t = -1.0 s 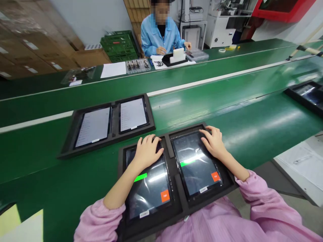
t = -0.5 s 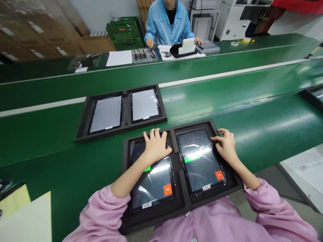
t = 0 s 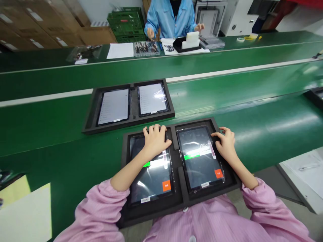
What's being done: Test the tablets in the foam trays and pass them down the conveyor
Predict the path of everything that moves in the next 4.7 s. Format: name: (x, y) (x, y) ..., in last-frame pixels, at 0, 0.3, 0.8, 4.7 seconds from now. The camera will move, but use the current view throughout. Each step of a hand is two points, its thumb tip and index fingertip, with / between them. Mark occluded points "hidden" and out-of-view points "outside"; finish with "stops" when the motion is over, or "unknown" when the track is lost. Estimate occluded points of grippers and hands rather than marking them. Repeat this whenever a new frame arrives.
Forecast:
left hand: (167, 139)/(165, 131) (166, 141)/(166, 131) (147, 159)/(155, 128) (118, 177)/(107, 167)
right hand: (218, 142)/(211, 136) (216, 138)/(210, 136) (211, 146)/(207, 153) (230, 148)/(226, 148)

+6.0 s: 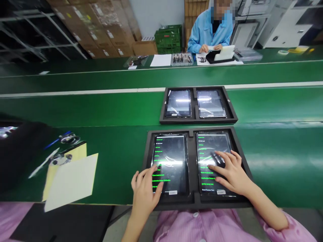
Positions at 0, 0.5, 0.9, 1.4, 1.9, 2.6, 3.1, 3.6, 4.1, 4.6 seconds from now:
left hand: (159, 182)/(155, 165) (167, 180)/(156, 160) (165, 177)/(154, 160) (163, 177)/(153, 159) (184, 145)/(185, 133) (183, 150)/(179, 149) (175, 139)/(175, 139) (171, 135)/(173, 137) (173, 135)/(170, 137) (174, 135)/(169, 138)
right hand: (216, 178)/(208, 166) (219, 167)/(213, 156) (213, 172)/(210, 159) (233, 173)/(223, 152) (216, 139)/(212, 132) (217, 142)/(216, 141) (225, 133)/(218, 137) (222, 130)/(220, 133) (215, 135)/(221, 133) (213, 138)/(220, 132)

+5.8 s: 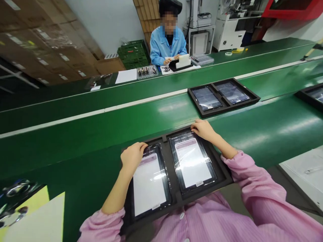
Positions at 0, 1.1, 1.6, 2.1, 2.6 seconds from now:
left hand: (144, 145)/(146, 147) (158, 172)/(160, 149) (162, 164)/(163, 156) (159, 158)/(163, 152) (144, 154)/(152, 146)
right hand: (193, 131)/(192, 132) (205, 142)/(203, 142) (207, 143)/(201, 141) (207, 144)/(200, 138) (206, 141)/(200, 137)

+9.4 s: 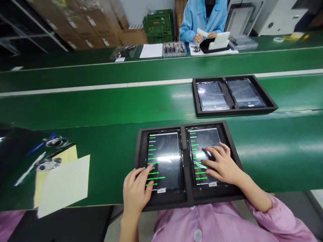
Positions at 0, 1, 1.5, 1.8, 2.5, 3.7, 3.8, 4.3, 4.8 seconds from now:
left hand: (151, 180)/(151, 164) (156, 174)/(153, 159) (164, 155)/(164, 148) (182, 150)/(177, 146) (176, 148)/(172, 147) (169, 132)/(165, 138) (171, 133)/(164, 138) (168, 134)/(162, 135) (172, 133)/(165, 137)
right hand: (207, 171)/(203, 163) (206, 165)/(203, 161) (213, 142)/(211, 141) (208, 134)/(207, 128) (213, 133)/(209, 136) (209, 124)/(213, 126) (207, 126)/(213, 127) (203, 129)/(211, 126) (205, 125)/(213, 128)

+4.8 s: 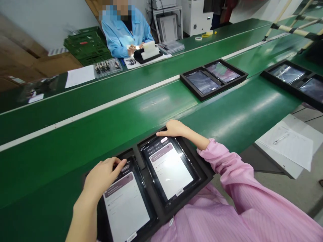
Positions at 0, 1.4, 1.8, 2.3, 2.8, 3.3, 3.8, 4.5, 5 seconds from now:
left hand: (124, 159)/(121, 166) (139, 184)/(135, 154) (138, 179)/(138, 166) (136, 174)/(142, 170) (129, 171)/(139, 167) (128, 169)/(139, 165) (132, 170)/(138, 160) (136, 181)/(134, 155) (112, 203)/(110, 168)
right hand: (156, 135)/(169, 133) (179, 157)/(175, 159) (180, 155)/(175, 159) (189, 145)/(182, 143) (189, 146)/(180, 142) (190, 145)/(179, 138) (182, 148)/(174, 144) (175, 166)/(171, 158) (176, 162)/(172, 154)

